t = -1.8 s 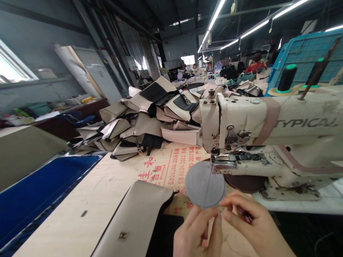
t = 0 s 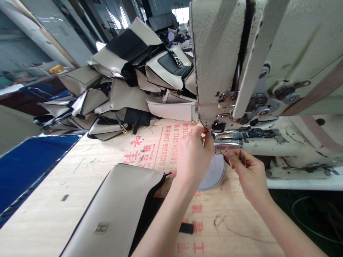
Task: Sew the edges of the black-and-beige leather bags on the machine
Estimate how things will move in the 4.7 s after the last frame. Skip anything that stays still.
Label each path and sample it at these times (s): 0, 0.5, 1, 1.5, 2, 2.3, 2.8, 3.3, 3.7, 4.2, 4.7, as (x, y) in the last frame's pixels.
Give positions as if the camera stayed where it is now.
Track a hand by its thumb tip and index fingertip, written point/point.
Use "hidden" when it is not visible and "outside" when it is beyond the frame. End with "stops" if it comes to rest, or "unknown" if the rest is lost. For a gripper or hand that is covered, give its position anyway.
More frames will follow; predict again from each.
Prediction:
pink thread snips: (242, 158) (234, 141) (229, 137) (236, 149) (226, 154) (230, 151) stops
left hand: (208, 135)/(209, 137) (209, 134)/(210, 139) (209, 134)/(210, 141) (200, 148)/(208, 139) (205, 152)/(212, 150) (204, 144)/(208, 142) (202, 143)/(206, 143) stops
right hand: (230, 155)/(228, 159) (223, 137)/(221, 135) (217, 135)/(220, 137) (221, 147)/(219, 147) (218, 151)/(214, 152) (222, 143)/(221, 141) (225, 146)/(225, 142) (222, 146)/(225, 143) stops

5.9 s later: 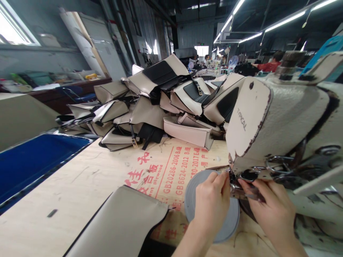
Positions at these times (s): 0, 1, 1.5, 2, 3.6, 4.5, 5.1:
pink thread snips: (255, 195) (242, 186) (259, 201) (285, 226) (262, 223) (264, 212) (261, 206)
left hand: (226, 181)/(230, 185) (225, 179)/(228, 183) (247, 234)/(252, 232) (247, 211)/(242, 218) (237, 186)/(239, 188) (239, 178)/(241, 190) (235, 177)/(237, 193)
right hand: (244, 186)/(249, 183) (241, 180)/(242, 182) unknown

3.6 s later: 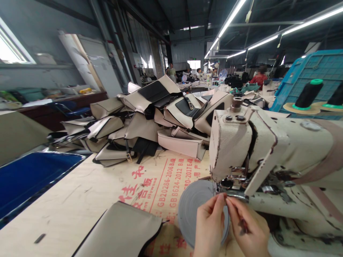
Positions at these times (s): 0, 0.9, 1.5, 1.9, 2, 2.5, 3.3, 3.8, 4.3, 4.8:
pink thread snips: (243, 227) (245, 217) (243, 212) (245, 214) (245, 214) (236, 209) (237, 208) (234, 213) (234, 213) (233, 219)
left hand: (222, 195)/(227, 197) (224, 188)/(227, 199) (220, 187)/(224, 202) (221, 188)/(225, 202) (221, 187)/(226, 201) (223, 190)/(229, 199) (220, 204)/(227, 209) (219, 207)/(226, 211) (222, 203)/(227, 206) (223, 195)/(224, 193)
right hand: (232, 207)/(232, 202) (232, 204)/(232, 199) (229, 201)/(230, 197) (231, 202)/(230, 193) (232, 202)/(229, 193) (229, 197)/(229, 193) (230, 196)/(232, 192) (227, 198)/(229, 193) (228, 198)/(229, 193) (228, 203)/(228, 197)

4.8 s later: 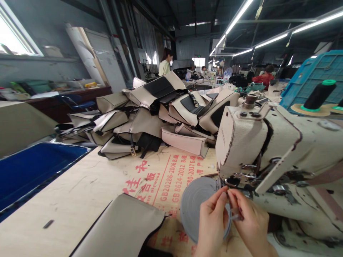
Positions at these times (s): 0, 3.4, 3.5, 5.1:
black-and-beige leather bag: (123, 228) (123, 228) (123, 228) outside
pink thread snips: (237, 215) (239, 216) (247, 220) (303, 211)
left hand: (227, 192)/(228, 190) (212, 199)/(212, 211) (209, 185)/(209, 194) outside
right hand: (231, 199)/(232, 193) (225, 199)/(223, 191) (231, 215)/(225, 200) outside/(213, 254)

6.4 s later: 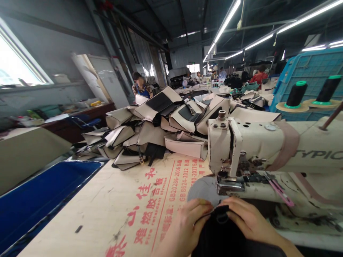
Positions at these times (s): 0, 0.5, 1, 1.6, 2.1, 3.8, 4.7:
black-and-beige leather bag: (223, 237) (225, 234) (226, 235) (222, 234) (218, 241) (186, 220) (187, 212)
left hand: (208, 216)/(217, 214) (212, 212)/(217, 208) (210, 213)/(219, 213) (210, 209)/(218, 213) (202, 217)/(207, 207) (224, 182)/(210, 188) (215, 181)/(210, 192)
right hand: (230, 216)/(220, 213) (226, 217)/(227, 221) (226, 212)/(221, 208) (224, 209)/(218, 207) (223, 207)/(221, 215) unknown

